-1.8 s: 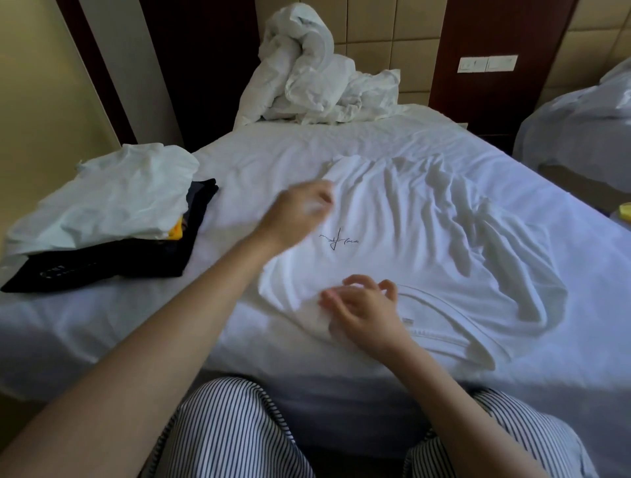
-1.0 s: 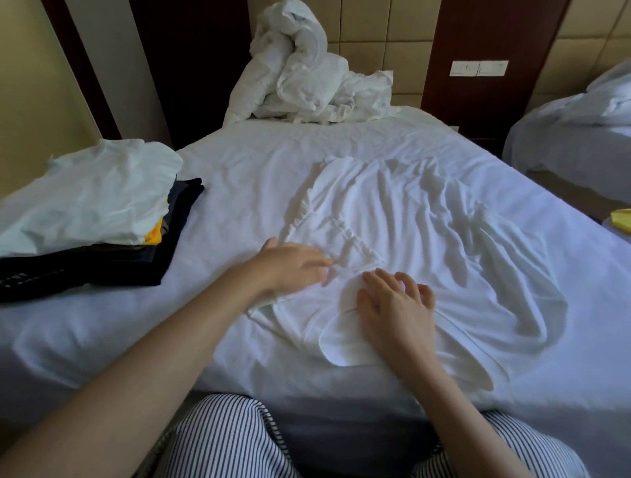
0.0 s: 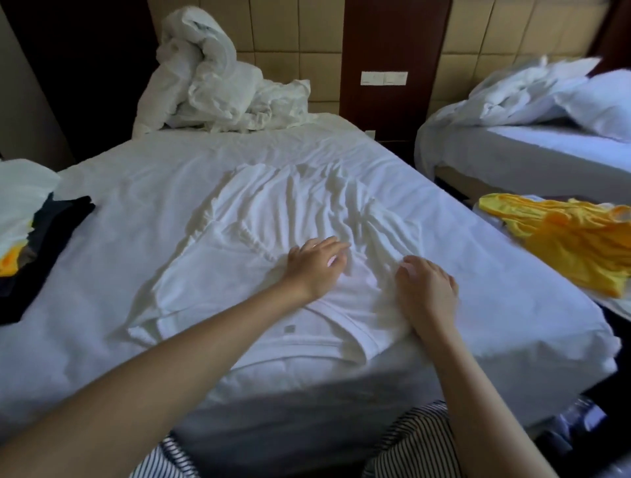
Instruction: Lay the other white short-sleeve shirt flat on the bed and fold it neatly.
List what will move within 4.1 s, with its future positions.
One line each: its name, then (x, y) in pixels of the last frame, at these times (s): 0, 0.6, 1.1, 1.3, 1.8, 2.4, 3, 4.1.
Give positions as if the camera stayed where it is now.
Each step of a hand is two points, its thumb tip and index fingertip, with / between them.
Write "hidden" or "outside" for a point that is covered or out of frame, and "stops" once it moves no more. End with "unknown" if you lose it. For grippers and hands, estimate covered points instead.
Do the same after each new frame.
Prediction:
white short-sleeve shirt: (291, 258) (289, 261) (303, 260) (298, 262) (293, 259) (307, 262) (301, 267) (293, 263)
left hand: (344, 257)/(350, 245) (395, 249)/(397, 229) (450, 285)/(452, 261) (380, 241)/(386, 229) (354, 231)/(332, 221) (357, 216)/(350, 212) (342, 231)/(351, 210) (281, 260)/(292, 246)
right hand: (405, 267)/(400, 261) (493, 237)/(483, 238) (480, 238)/(472, 228) (394, 201)/(388, 192) (389, 299)/(378, 264) (396, 286)/(375, 265) (391, 296)/(372, 271) (390, 319)/(369, 279)

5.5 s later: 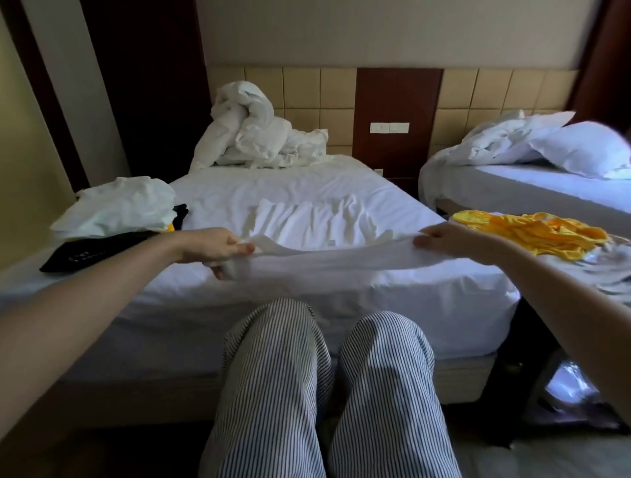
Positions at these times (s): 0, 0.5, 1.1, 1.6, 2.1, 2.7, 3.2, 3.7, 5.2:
white short-sleeve shirt: (320, 241) (316, 228) (317, 245) (319, 245) (314, 246) (314, 244) (312, 228) (313, 215) (316, 224)
left hand: (258, 246)/(253, 265) (255, 195)/(250, 208) (273, 202)/(273, 206) (263, 200)/(260, 201) (256, 204)/(251, 201) (275, 193)/(271, 195) (304, 216)/(305, 215) (252, 238)/(243, 244) (228, 248)/(225, 249)
right hand: (410, 237)/(425, 249) (382, 188)/(386, 197) (348, 202)/(348, 202) (359, 195)/(357, 198) (369, 198)/(375, 198) (349, 192)/(348, 198) (314, 217)/(313, 216) (380, 231)/(382, 235) (409, 246)/(414, 250)

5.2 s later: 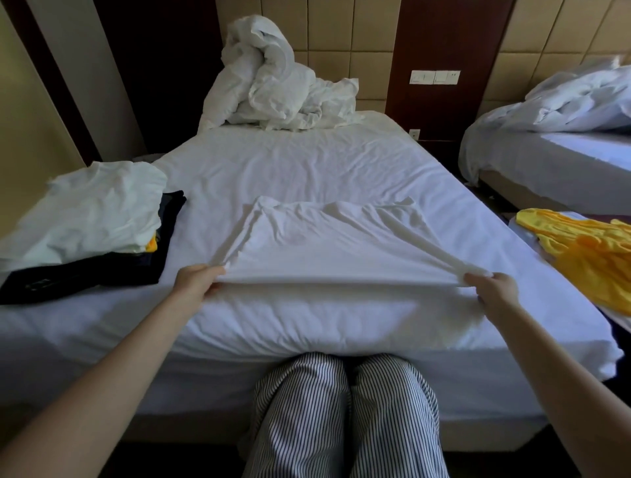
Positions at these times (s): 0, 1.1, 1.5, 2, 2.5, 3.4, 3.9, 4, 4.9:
white short-sleeve shirt: (340, 244) (334, 267) (340, 261) (341, 263) (340, 260) (332, 289) (326, 243) (330, 233) (323, 246)
left hand: (225, 270)/(220, 273) (277, 220)/(274, 211) (330, 216)/(324, 210) (352, 217)/(339, 206) (347, 244)/(337, 230) (348, 215)/(355, 225) (262, 165)/(271, 164) (263, 173)/(267, 174) (261, 268)/(257, 266)
right hand: (464, 280)/(471, 288) (400, 225)/(399, 217) (342, 256)/(339, 249) (349, 253)/(343, 248) (334, 285)/(344, 279) (351, 278)/(337, 279) (411, 181)/(403, 188) (409, 161)/(402, 168) (403, 278)/(400, 275)

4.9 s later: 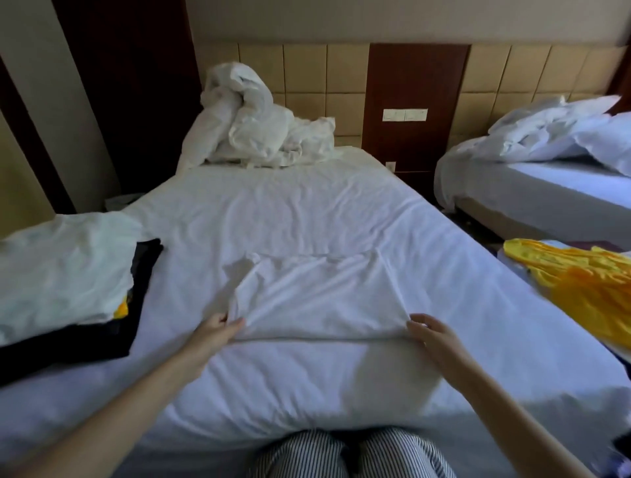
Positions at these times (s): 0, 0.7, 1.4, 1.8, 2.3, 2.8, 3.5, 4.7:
white short-sleeve shirt: (317, 298) (321, 303) (320, 305) (320, 308) (322, 302) (321, 299) (305, 316) (184, 275)
left hand: (249, 326)/(245, 324) (230, 329)/(226, 330) (315, 281)/(314, 266) (290, 271)/(288, 262) (259, 315)/(243, 303) (258, 313)/(261, 297) (274, 323)/(251, 313) (154, 228)/(137, 188)
right hand: (406, 328)/(402, 325) (404, 330)/(407, 345) (333, 279)/(332, 263) (346, 271)/(345, 257) (379, 341)/(364, 304) (370, 338)/(354, 322) (297, 288)/(312, 265) (197, 214)/(201, 213)

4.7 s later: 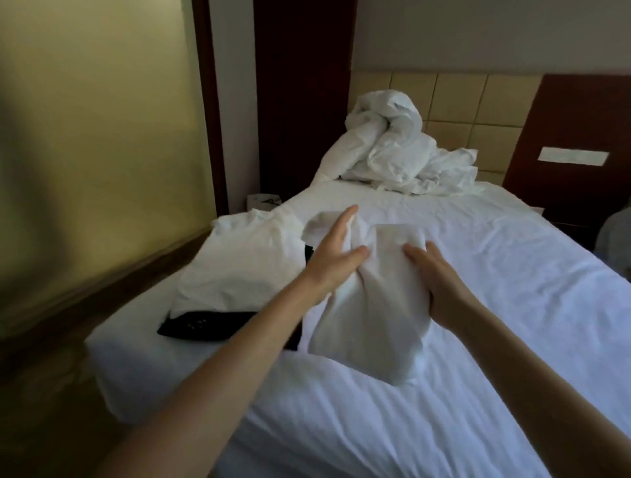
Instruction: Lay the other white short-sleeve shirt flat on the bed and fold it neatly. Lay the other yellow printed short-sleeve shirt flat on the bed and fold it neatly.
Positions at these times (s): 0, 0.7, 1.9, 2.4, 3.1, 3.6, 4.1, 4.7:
white short-sleeve shirt: (375, 296) (259, 245) (256, 279) (255, 279) (258, 243) stops
left hand: (366, 246)/(355, 206) (222, 251)/(206, 249) (273, 237)/(269, 230) (263, 236)/(262, 229) (286, 276)/(282, 262) (509, 327)/(493, 323) outside outside
right hand: (405, 241)/(403, 240) (296, 263)/(304, 279) (248, 259)/(263, 244) (249, 261)/(261, 244) (324, 297)/(320, 278) (568, 368)/(546, 357) outside outside

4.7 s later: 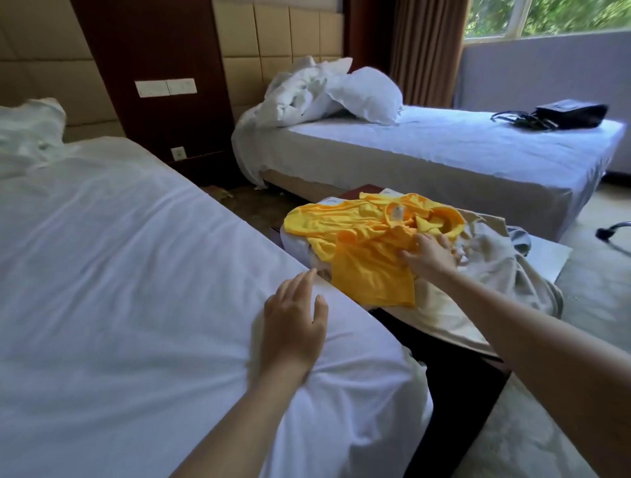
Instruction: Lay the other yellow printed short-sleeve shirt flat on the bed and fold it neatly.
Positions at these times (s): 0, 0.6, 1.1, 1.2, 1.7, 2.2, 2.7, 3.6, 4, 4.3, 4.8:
yellow printed short-sleeve shirt: (373, 241) (368, 246) (324, 283) (298, 310) (102, 421) outside outside outside outside outside hidden
left hand: (319, 295)/(313, 275) (336, 317)/(338, 304) (185, 455)/(198, 440) outside unknown
right hand: (402, 247)/(411, 235) (348, 330)/(348, 329) (344, 360)/(352, 335) (286, 382)/(306, 347) outside outside unknown

